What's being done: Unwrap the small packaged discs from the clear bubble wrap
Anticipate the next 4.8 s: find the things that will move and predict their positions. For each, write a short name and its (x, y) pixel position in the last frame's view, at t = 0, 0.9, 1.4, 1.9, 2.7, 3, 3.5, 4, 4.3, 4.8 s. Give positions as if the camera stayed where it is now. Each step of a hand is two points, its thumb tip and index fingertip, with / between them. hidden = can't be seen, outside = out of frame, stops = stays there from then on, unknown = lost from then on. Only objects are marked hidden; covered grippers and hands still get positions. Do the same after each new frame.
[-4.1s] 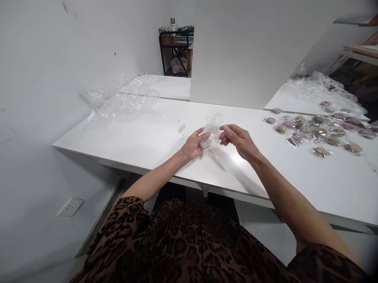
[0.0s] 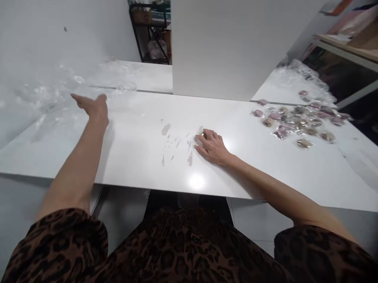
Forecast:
clear plastic wrap sheet: hidden hidden (156, 100) (168, 104) (201, 152) (204, 152) (197, 185) (205, 165) (209, 155) (235, 84)
left hand: (113, 105)/(80, 99) (142, 120)/(125, 106) (153, 115)/(141, 104) (163, 105)/(164, 108) (197, 155)/(190, 137) (202, 153)/(200, 147) (197, 154)/(194, 159) (185, 118)/(186, 130) (197, 88)/(200, 103) (204, 38)/(214, 44)
right hand: (196, 147)/(196, 138) (272, 120)/(279, 113) unknown

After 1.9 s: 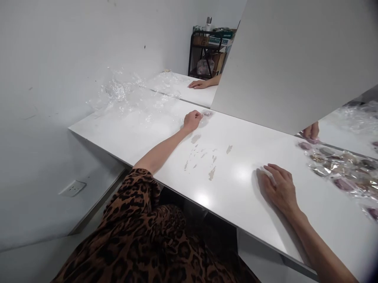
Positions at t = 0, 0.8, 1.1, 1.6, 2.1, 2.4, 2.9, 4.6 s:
clear plastic wrap sheet: (206, 116) (228, 170) (232, 171) (218, 200) (231, 184) (236, 176) (291, 117) (148, 98)
left hand: (201, 116)/(201, 118) (221, 171)/(218, 152) (229, 172)/(228, 165) (224, 170)/(218, 175) (223, 134)/(221, 145) (244, 111)/(243, 124) (268, 72)/(276, 77) (157, 121)/(149, 104)
right hand: (262, 174)/(261, 167) (241, 175)/(243, 171) (236, 167)/(240, 161) (222, 196)/(217, 184) (264, 171)/(251, 166) (261, 163)/(261, 155) (326, 140)/(315, 143) (269, 160)/(269, 152)

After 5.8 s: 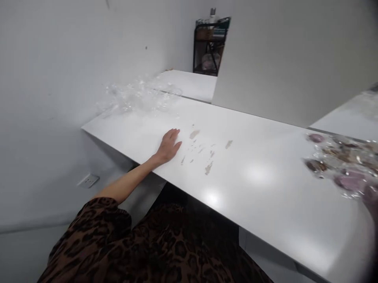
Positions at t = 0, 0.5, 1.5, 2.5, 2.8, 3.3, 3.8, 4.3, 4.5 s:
clear plastic wrap sheet: hidden hidden hidden hidden hidden hidden (193, 100) (220, 137) (232, 156)
left hand: (180, 142)/(180, 131) (154, 119)/(142, 106) (173, 103)/(166, 98) (172, 108)/(168, 98) (174, 113)/(173, 105) (174, 112)/(173, 106) (194, 104)/(189, 96) (216, 131)/(217, 131) (225, 157)/(233, 156)

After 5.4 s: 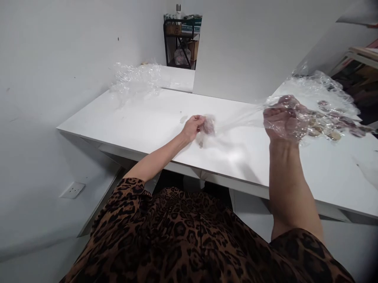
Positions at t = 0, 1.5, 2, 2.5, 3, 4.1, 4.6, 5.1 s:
clear plastic wrap sheet: (248, 119) (221, 129) (222, 124) (208, 132) (209, 131) (233, 68) (202, 117) (145, 48)
pink packaged disc: (208, 125) (210, 127) (214, 133) (214, 135) (214, 137) (215, 124) stops
dark mauve packaged disc: hidden (218, 128) (221, 130) (217, 131) (213, 132) (233, 132) stops
left hand: (206, 117)/(201, 119) (200, 114)/(196, 118) (224, 123)/(218, 120) (208, 108)/(208, 119) (206, 116)/(200, 113) (229, 48)/(229, 22) (208, 123)/(204, 116) (166, 48)/(153, 52)
right hand: (290, 99)/(291, 106) (252, 108)/(248, 116) (239, 95)/(242, 99) (213, 125)/(219, 124) (228, 127)/(230, 123) (231, 125)/(242, 111) (211, 119)/(210, 114) (228, 115)/(228, 113)

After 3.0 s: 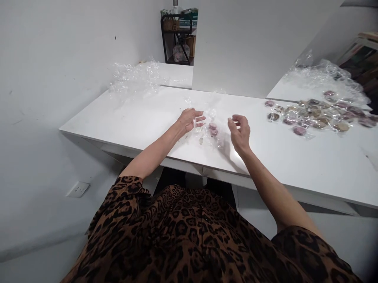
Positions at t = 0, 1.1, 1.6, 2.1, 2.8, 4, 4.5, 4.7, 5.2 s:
clear plastic wrap sheet: (208, 126) (228, 56) (199, 111) (141, 44) (134, 76) hidden hidden hidden hidden
clear plastic wrap sheet: hidden hidden hidden hidden hidden (185, 79) (182, 83) (184, 87) (211, 115)
pink packaged disc: (214, 133) (215, 119) (215, 119) (215, 119) (217, 119) hidden hidden hidden hidden
dark mauve packaged disc: (213, 127) (233, 126) (233, 126) (233, 126) (241, 127) hidden hidden hidden hidden
left hand: (205, 111)/(198, 108) (223, 36)/(222, 7) (206, 117)/(202, 111) (162, 43)/(149, 48) (220, 121)/(218, 116) (222, 121)/(223, 118) (187, 92)/(185, 80) (184, 91)/(183, 86) (203, 116)/(206, 118)
right hand: (228, 121)/(230, 118) (230, 119)/(241, 104) (209, 113)/(208, 109) (227, 109)/(227, 107) (228, 129)/(237, 123) unknown

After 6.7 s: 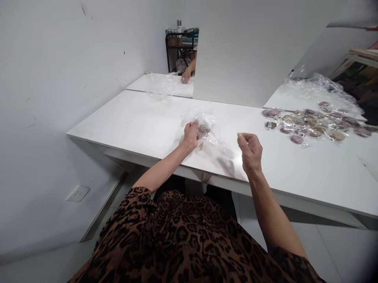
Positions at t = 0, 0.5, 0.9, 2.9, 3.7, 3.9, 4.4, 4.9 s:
clear plastic wrap sheet: (208, 130) (226, 128) (228, 135) (273, 124) (252, 94) (240, 86) (227, 78) hidden
brown packaged disc: (203, 130) (203, 123) (209, 136) (202, 128) stops
gray-brown packaged disc: hidden hidden hidden (243, 164) (217, 145) (209, 136) (215, 134) (228, 134)
left hand: (198, 119)/(196, 124) (196, 122)/(196, 124) (199, 120)/(206, 128) (242, 165)/(244, 160) (228, 111)/(224, 112) (216, 106)/(214, 110) (214, 100)/(211, 102) unknown
right hand: (239, 136)/(238, 138) (257, 115)/(257, 125) (264, 104)/(258, 113) (356, 36)/(345, 36) (287, 41)/(287, 43) (215, 130)/(215, 129) (213, 141)/(212, 133) (225, 128)/(225, 129)

